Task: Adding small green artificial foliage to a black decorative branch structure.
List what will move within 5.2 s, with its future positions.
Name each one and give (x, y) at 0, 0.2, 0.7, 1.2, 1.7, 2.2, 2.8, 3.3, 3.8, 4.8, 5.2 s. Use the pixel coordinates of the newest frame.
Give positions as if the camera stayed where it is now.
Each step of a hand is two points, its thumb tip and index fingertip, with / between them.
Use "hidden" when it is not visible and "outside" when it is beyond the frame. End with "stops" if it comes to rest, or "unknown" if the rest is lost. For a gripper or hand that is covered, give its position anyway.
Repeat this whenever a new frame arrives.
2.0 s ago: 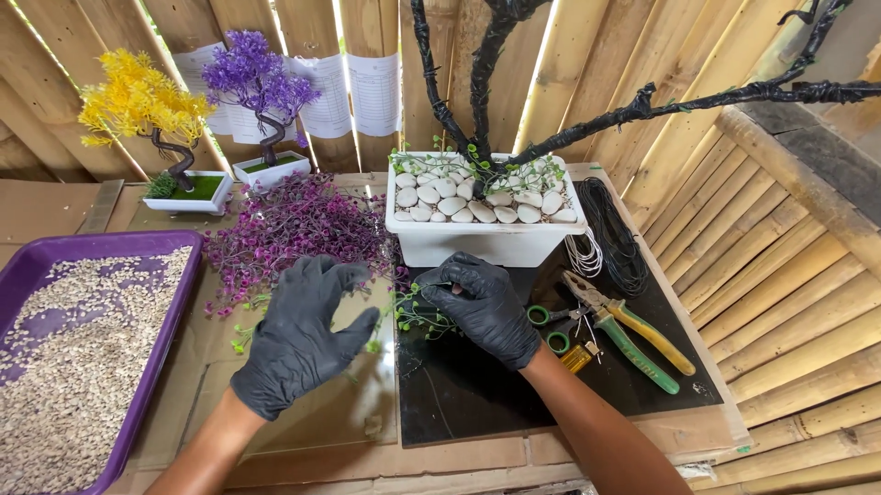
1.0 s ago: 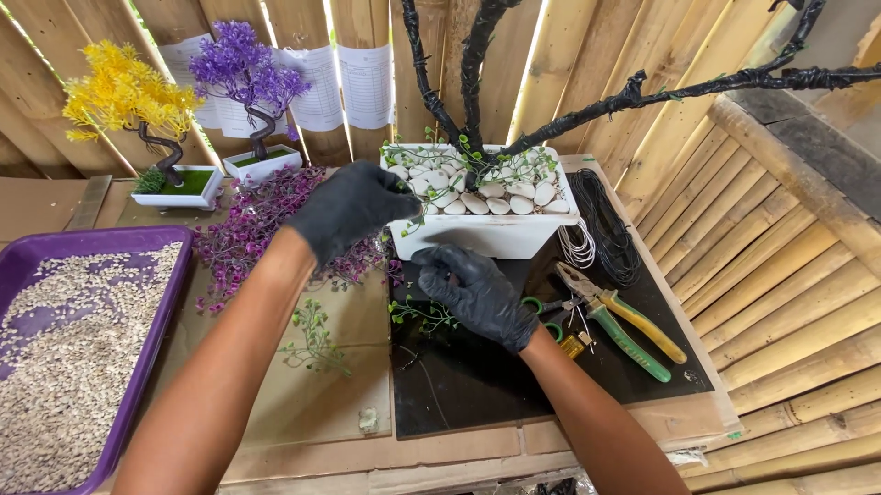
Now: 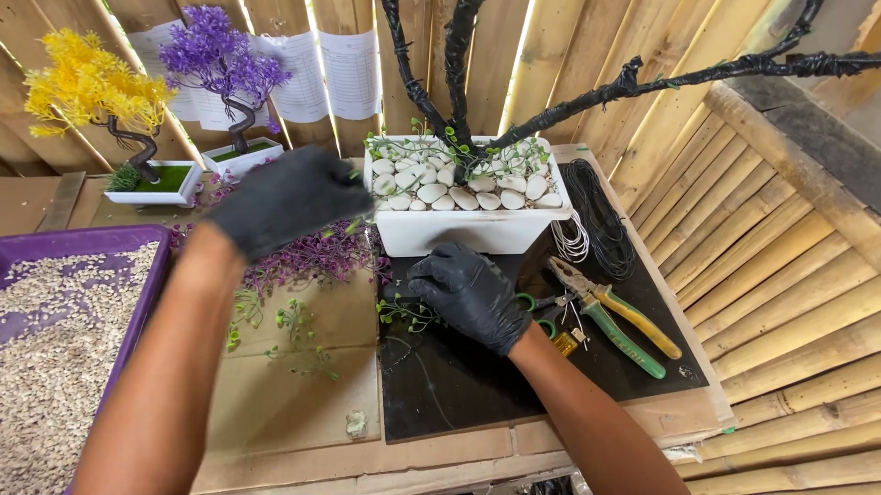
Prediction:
pliers with green and yellow handles: (610, 311) (610, 311) (598, 317) (599, 305) (638, 300) (625, 270) (610, 262) (623, 281) stops
small green-handled scissors: (545, 311) (545, 311) (545, 311) (545, 311) (545, 311) (545, 311) (545, 311) (499, 330) (498, 331) (444, 267) (445, 269)
green artificial leaf sprig: (355, 220) (328, 276) (326, 306) hidden hidden hidden hidden hidden hidden hidden hidden
green artificial leaf sprig: (407, 313) (407, 313) (407, 313) (421, 336) (326, 344) (328, 341) (327, 338) (327, 338) hidden hidden hidden
left hand: (377, 198)/(371, 206) (326, 269)/(281, 277) (353, 310)/(350, 279) (405, 329)/(400, 326) (315, 335)/(307, 327) (321, 320)/(323, 297) (320, 319)/(323, 295) (328, 324)/(330, 303) (432, 345)/(429, 336) (461, 296)/(445, 296) (470, 277)/(459, 278)
right hand: (405, 284)/(406, 274) (414, 285)/(415, 278) (564, 276)/(562, 266) (576, 326)/(583, 279) (620, 299)/(625, 265) (616, 274)/(619, 275) (587, 288)/(578, 271) (541, 308)/(546, 301) (543, 311)/(539, 301) (533, 290)/(542, 283) (531, 288)/(542, 285)

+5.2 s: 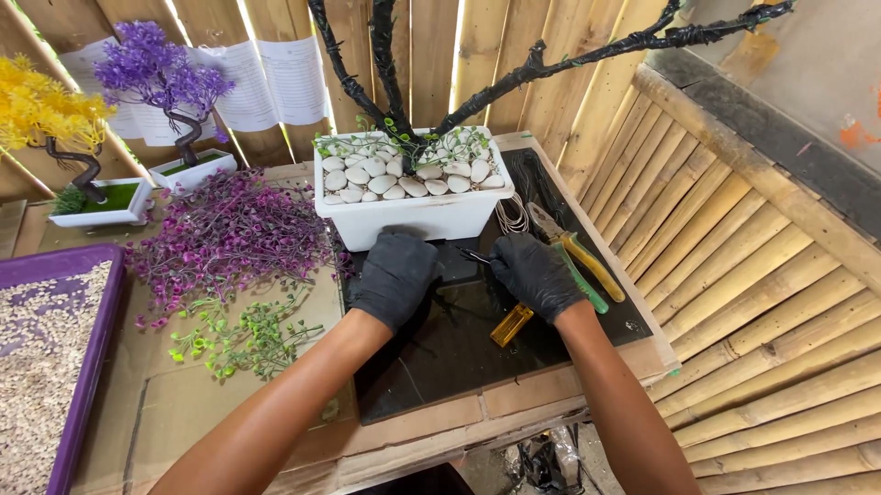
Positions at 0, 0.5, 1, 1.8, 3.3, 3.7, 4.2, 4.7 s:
orange lighter: (511, 325) (511, 325) (491, 317) (436, 259) (487, 232) stops
short black wire piece: hidden hidden hidden hidden (477, 254) (482, 265) (416, 277) (436, 285)
left hand: (430, 261)/(420, 264) (430, 276)/(417, 264) (416, 318)/(406, 309) (406, 315)/(407, 284) (407, 320)/(408, 285) (406, 320)/(408, 284) (388, 299)/(376, 294) (402, 308)/(381, 310)
right hand: (489, 266)/(499, 262) (497, 264)/(503, 255) (503, 328)/(503, 308) (433, 272)/(442, 254) (494, 274)/(498, 260) (496, 262)/(500, 255) (428, 275)/(422, 268) (456, 289)/(453, 279)

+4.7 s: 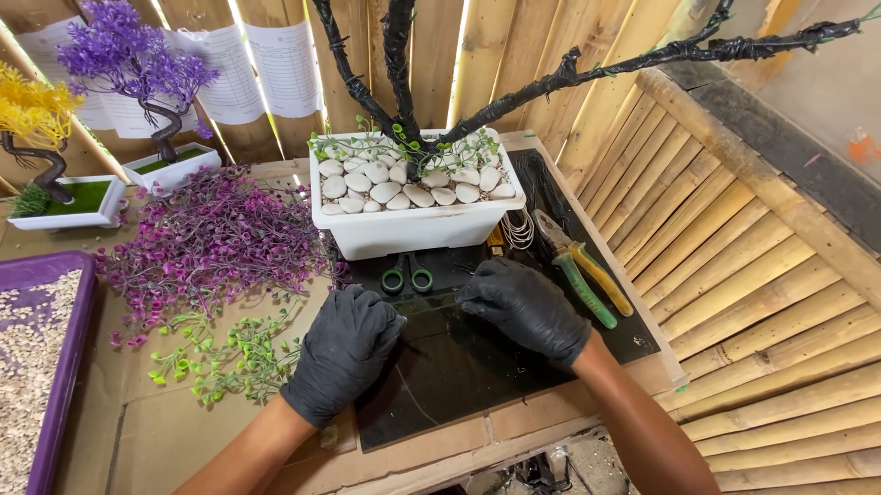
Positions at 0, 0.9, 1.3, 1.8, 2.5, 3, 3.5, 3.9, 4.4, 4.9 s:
short black wire piece: (443, 302) (472, 346) stops
short green wire piece: hidden hidden hidden hidden hidden hidden hidden (486, 282) (433, 318) (410, 306)
short white wire piece: hidden (489, 278) (489, 278) (485, 280) (453, 295) (517, 309) stops
left hand: (405, 325)/(383, 326) (408, 333)/(402, 318) (407, 330)/(397, 321) (406, 332)/(396, 322) (402, 321)/(393, 315) (404, 328)/(396, 311) (405, 333)/(401, 307) (408, 333)/(402, 303) (403, 323)/(389, 334) (393, 311)/(373, 290)
right hand: (464, 306)/(461, 295) (512, 287)/(519, 280) (509, 279)/(513, 271) (503, 283)/(510, 265) (478, 291)/(467, 290) (522, 288)/(526, 276) (520, 265)/(528, 265) (515, 272)/(507, 260) (459, 311)/(453, 303) (427, 313)/(437, 305)

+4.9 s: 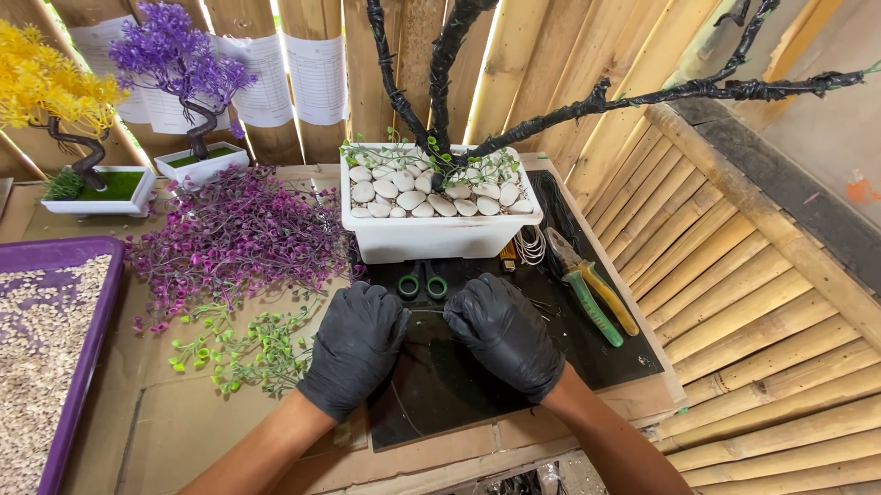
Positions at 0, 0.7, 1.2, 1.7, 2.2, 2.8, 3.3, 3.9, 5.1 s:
short green wire piece: (427, 311) (416, 311) (419, 311) (433, 313) (467, 208) (456, 191) hidden hidden hidden
left hand: (408, 315)/(390, 293) (396, 317)/(387, 284) (401, 309)/(383, 307) (400, 301)/(385, 287) (399, 302)/(387, 286) (399, 304)/(388, 289) (400, 301)/(390, 287) (398, 298)/(391, 283) (449, 194)/(427, 200)
right hand: (445, 317)/(455, 310) (432, 333)/(444, 335) (433, 325)/(447, 327) (451, 307)/(453, 310) (482, 202)/(491, 220) (471, 182)/(488, 198) (468, 191)/(478, 201) (463, 194)/(475, 207) (471, 187)/(478, 188)

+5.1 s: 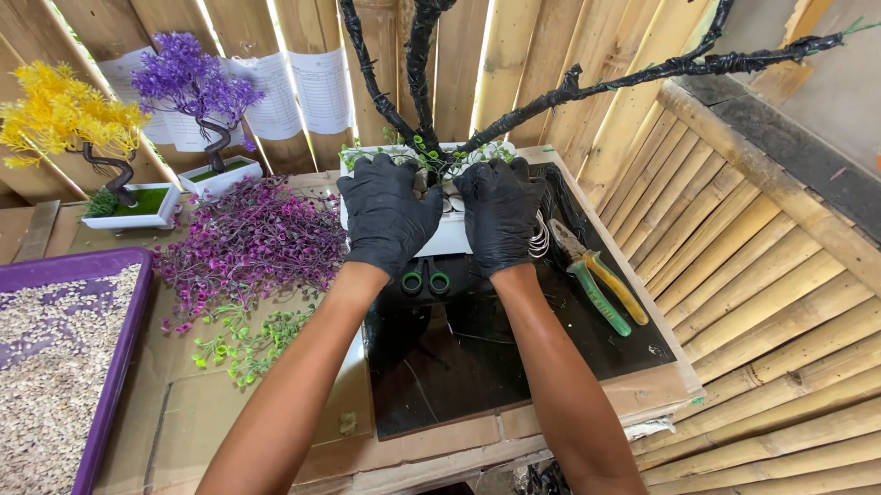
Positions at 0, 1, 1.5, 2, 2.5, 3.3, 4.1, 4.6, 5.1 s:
left hand: (439, 191)/(419, 198) (428, 189)/(425, 184) (425, 192)/(423, 183) (423, 192)/(424, 176) (427, 189)/(426, 182) (422, 188)/(424, 184) (423, 180)/(420, 183) stops
right hand: (461, 183)/(468, 184) (466, 191)/(474, 169) (444, 196)/(454, 195) (444, 206)/(457, 197) (448, 196)/(446, 187) (464, 186)/(466, 172) (432, 166)/(440, 161) (442, 169)/(445, 162) (451, 157)/(455, 158)

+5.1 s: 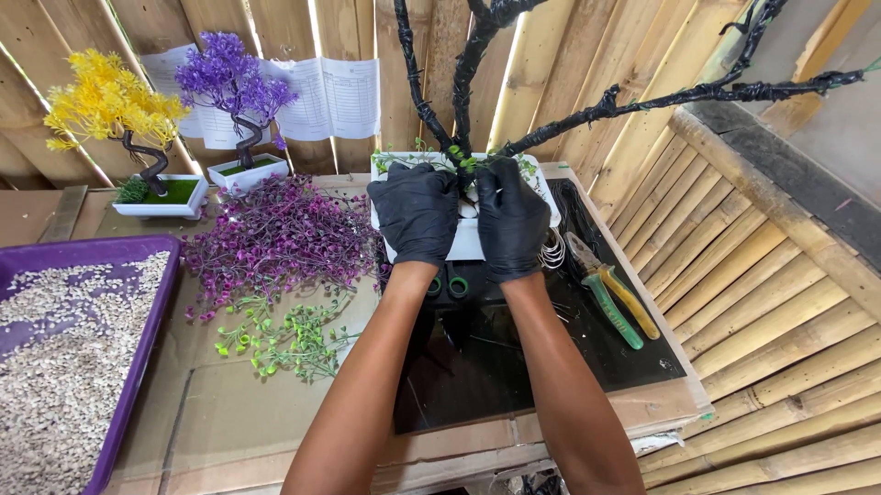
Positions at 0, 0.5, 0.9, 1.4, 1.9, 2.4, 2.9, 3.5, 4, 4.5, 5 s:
green artificial leaf sprig: (465, 164) (480, 318) stops
right hand: (487, 162)/(490, 163) (501, 271)/(500, 254) (483, 194)/(488, 185) (473, 193)/(476, 189) (471, 196)/(468, 186) (486, 181)/(495, 171) (470, 178)/(478, 167) (467, 177)/(477, 168) (468, 181)/(476, 172) stops

